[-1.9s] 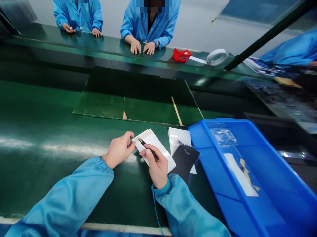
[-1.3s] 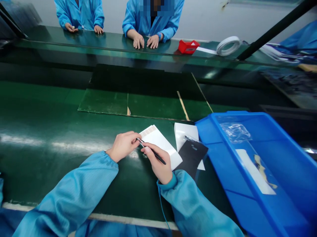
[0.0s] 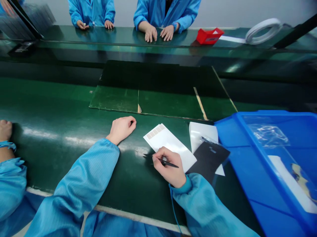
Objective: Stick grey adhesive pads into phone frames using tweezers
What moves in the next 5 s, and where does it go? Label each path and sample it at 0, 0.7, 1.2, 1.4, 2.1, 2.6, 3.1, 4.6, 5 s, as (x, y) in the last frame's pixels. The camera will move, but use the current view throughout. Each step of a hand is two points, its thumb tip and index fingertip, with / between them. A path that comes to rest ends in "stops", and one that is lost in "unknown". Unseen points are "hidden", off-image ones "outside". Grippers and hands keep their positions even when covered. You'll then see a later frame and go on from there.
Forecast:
black tweezers: (162, 162) (153, 154) (157, 159) (152, 162) (155, 150) (159, 149) (151, 157) stops
white backing sheet with grey adhesive pads: (170, 146) (170, 146) (170, 146) (170, 146) (170, 146) (178, 149) stops
right hand: (153, 156)/(154, 158) (149, 154)/(145, 151) (151, 157)/(150, 157) (148, 159)/(146, 159) (152, 150)/(149, 145) (155, 148)/(152, 143) (149, 158)/(143, 153) stops

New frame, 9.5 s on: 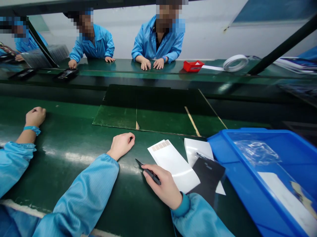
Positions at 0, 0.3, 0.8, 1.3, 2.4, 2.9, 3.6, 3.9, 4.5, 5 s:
right hand: (146, 172)/(142, 168) (146, 172)/(142, 168) (146, 172)/(142, 168) (146, 172)/(142, 168) (144, 178)/(140, 168) (146, 179)/(141, 170) (148, 178)/(142, 170) (147, 175)/(142, 168) (146, 179)/(144, 166) (145, 183)/(145, 173)

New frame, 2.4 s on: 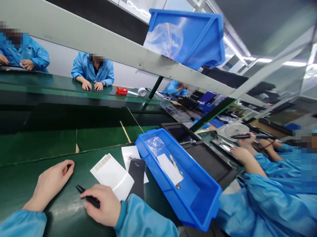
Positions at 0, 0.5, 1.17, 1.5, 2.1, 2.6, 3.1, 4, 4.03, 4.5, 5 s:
black tweezers: (89, 197) (90, 198) (91, 198) (92, 195) (91, 188) (92, 196) (93, 199) stops
right hand: (85, 207)/(80, 197) (87, 206)/(81, 199) (90, 203)/(82, 197) (88, 201)/(82, 194) (86, 206)/(84, 192) (86, 212)/(85, 199) (90, 202)/(85, 194) (89, 205)/(84, 201) (89, 205)/(84, 201) (90, 203)/(86, 200) (90, 203)/(86, 200)

